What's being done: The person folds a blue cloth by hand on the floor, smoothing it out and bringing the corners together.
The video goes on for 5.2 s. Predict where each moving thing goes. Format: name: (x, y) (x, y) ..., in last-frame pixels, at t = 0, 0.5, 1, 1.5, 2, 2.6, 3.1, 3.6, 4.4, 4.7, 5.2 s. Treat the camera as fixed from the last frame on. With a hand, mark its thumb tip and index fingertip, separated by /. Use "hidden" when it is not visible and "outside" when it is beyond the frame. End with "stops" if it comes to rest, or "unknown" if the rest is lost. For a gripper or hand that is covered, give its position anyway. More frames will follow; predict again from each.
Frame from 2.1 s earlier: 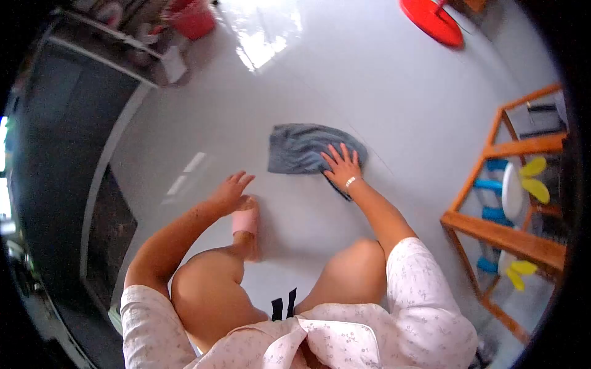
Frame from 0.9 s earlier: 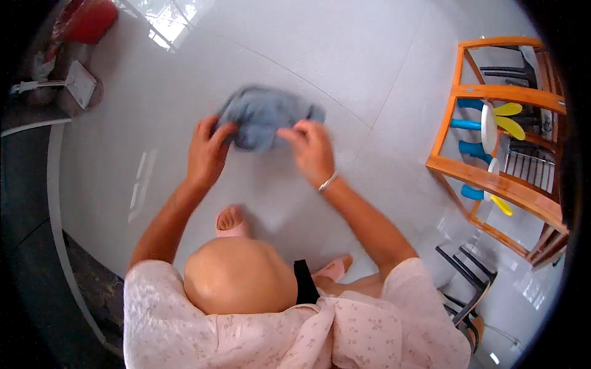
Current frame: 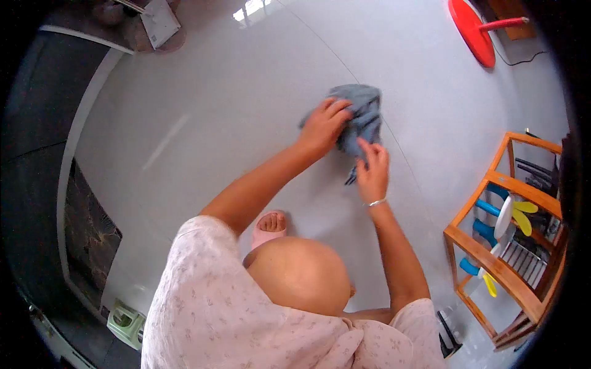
blue cloth: (355, 116) (267, 143) (379, 111) (380, 128) (419, 76) (429, 198) (421, 137) (447, 207) (417, 124) (422, 127) (424, 122)
left hand: (341, 124)/(350, 115) (263, 143)/(242, 123) (382, 112)/(383, 89) (363, 138)/(379, 124) (407, 79)/(413, 68) (403, 216)/(419, 208) (403, 169)/(417, 160) (430, 223)/(437, 222) (386, 148)/(397, 141) (400, 149)/(411, 139) (396, 146)/(408, 135)
right hand: (362, 161)/(360, 141) (278, 177)/(265, 165) (374, 151)/(375, 134) (379, 166)/(380, 147) (435, 97)/(427, 83) (428, 217)/(439, 212) (419, 139)/(425, 127) (450, 207)/(460, 206) (412, 125)/(426, 109) (418, 135)/(426, 114) (419, 137)/(426, 114)

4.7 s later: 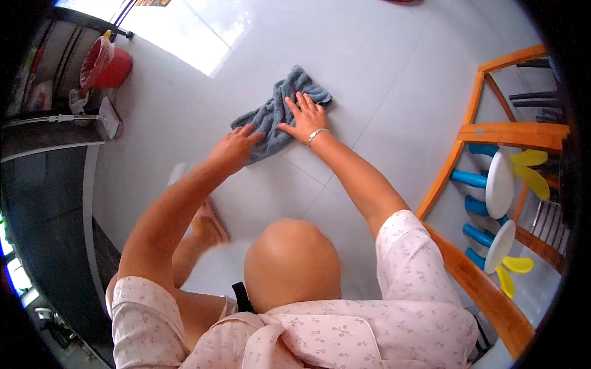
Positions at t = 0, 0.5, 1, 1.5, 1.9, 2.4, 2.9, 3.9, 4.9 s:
blue cloth: (279, 115) (277, 109) (277, 101) (243, 52) (188, 95) (213, 56) (166, 112) (246, 71) (381, 126)
left hand: (246, 151)/(262, 134) (240, 150)/(257, 133) (245, 141)/(261, 121) (224, 63)/(233, 53) (172, 117)/(176, 105) (199, 67)/(201, 54) (154, 132)/(154, 118) (225, 84)/(230, 72) (347, 123)/(362, 120)
right hand: (280, 125)/(289, 97) (282, 126)/(282, 98) (281, 125)/(276, 98) (253, 58)/(253, 44) (194, 110)/(193, 91) (225, 75)/(224, 59) (172, 130)/(169, 115) (267, 93)/(264, 73) (393, 154)/(404, 138)

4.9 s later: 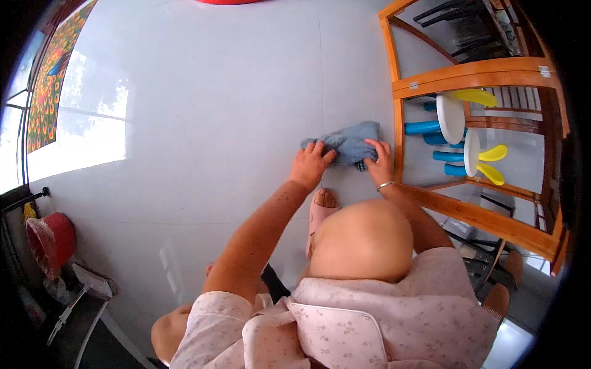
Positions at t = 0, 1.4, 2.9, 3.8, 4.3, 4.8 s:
blue cloth: (347, 145) (320, 94) (193, 155) (179, 125) (248, 145) (241, 148)
left hand: (322, 164)/(332, 153) (299, 135)/(309, 115) (176, 181)/(167, 163) (155, 131)/(157, 118) (230, 170)/(237, 143) (218, 192)/(241, 181)
right hand: (365, 158)/(367, 140) (299, 83)/(309, 64) (220, 150)/(200, 130) (200, 118)/(184, 109) (274, 138)/(253, 129) (279, 141)/(255, 121)

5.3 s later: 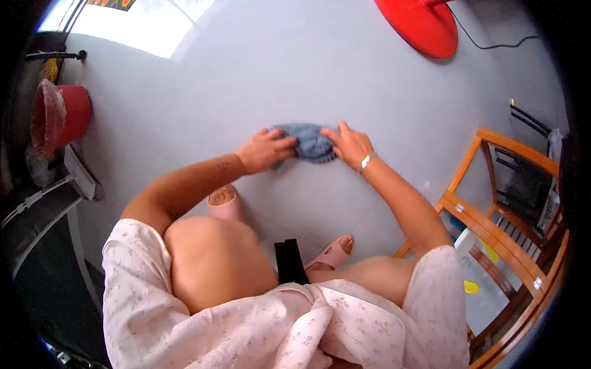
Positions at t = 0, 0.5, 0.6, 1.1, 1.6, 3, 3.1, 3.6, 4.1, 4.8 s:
blue cloth: (307, 142) (222, 67) (227, 98) (216, 71) (261, 110) (328, 80) (341, 73) (428, 173) (440, 110) (442, 117)
left hand: (277, 158)/(291, 154) (201, 91)/(211, 83) (203, 123)/(210, 116) (198, 96)/(207, 88) (241, 135)/(249, 130) (311, 108)/(325, 92) (320, 104)/(336, 86) (415, 174)/(431, 169) (396, 135)/(403, 129) (386, 134)/(386, 132)
right hand: (337, 146)/(324, 133) (259, 67)/(237, 55) (268, 104)/(242, 91) (248, 64)/(233, 59) (306, 121)/(290, 105) (332, 75)/(338, 52) (346, 70)/(357, 47) (439, 177)/(450, 188) (443, 97)/(458, 94) (457, 105)/(470, 107)

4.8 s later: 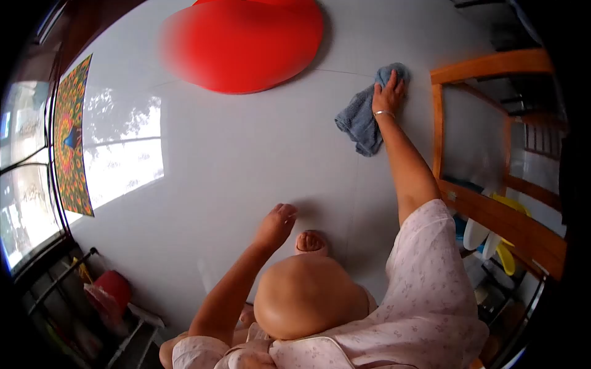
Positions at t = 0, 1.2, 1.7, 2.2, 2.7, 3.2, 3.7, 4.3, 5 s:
blue cloth: (368, 113) (350, 172) (208, 191) (225, 188) (312, 155) (231, 156) (191, 213) (215, 214) (156, 262)
left hand: (293, 216)/(293, 212) (327, 219)/(337, 202) (233, 220)/(212, 220) (225, 224)/(217, 217) (308, 209)/(303, 187) (267, 202)/(257, 185) (198, 249)/(200, 247) (224, 247)/(228, 235) (168, 284)/(167, 279)
right hand: (376, 82)/(393, 69) (360, 154)/(380, 137) (201, 185)/(186, 168) (239, 164)/(232, 155) (323, 142)/(338, 108) (220, 154)/(207, 131) (188, 201)/(175, 178) (234, 205)/(207, 201) (166, 260)/(151, 254)

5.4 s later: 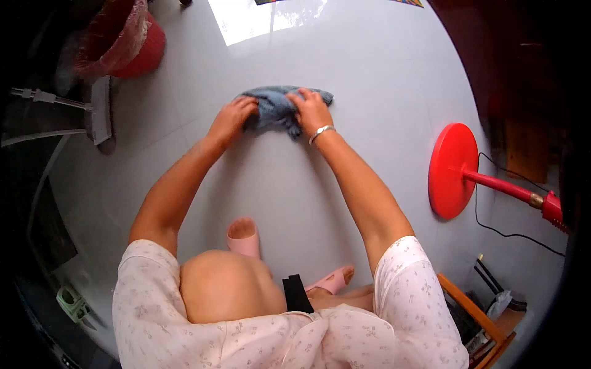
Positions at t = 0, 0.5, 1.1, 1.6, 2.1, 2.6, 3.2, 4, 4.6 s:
blue cloth: (276, 108) (304, 149) (393, 51) (456, 89) (465, 86) (474, 91) (473, 138) (373, 242) (353, 227)
left hand: (245, 119)/(256, 111) (269, 166)/(279, 164) (352, 8)/outside (481, 79)/(475, 33) (422, 40)/(419, 22) outside (465, 29)/(470, 15) (378, 206)/(368, 201) (302, 251)/(322, 240)
right hand: (295, 115)/(288, 96) (330, 161)/(319, 144) (440, 53)/(435, 39) (499, 63)/(485, 32) (521, 94)/(519, 76) (535, 91)/(535, 73) (530, 170)/(535, 154) (423, 231)/(421, 224) (364, 265)/(368, 244)

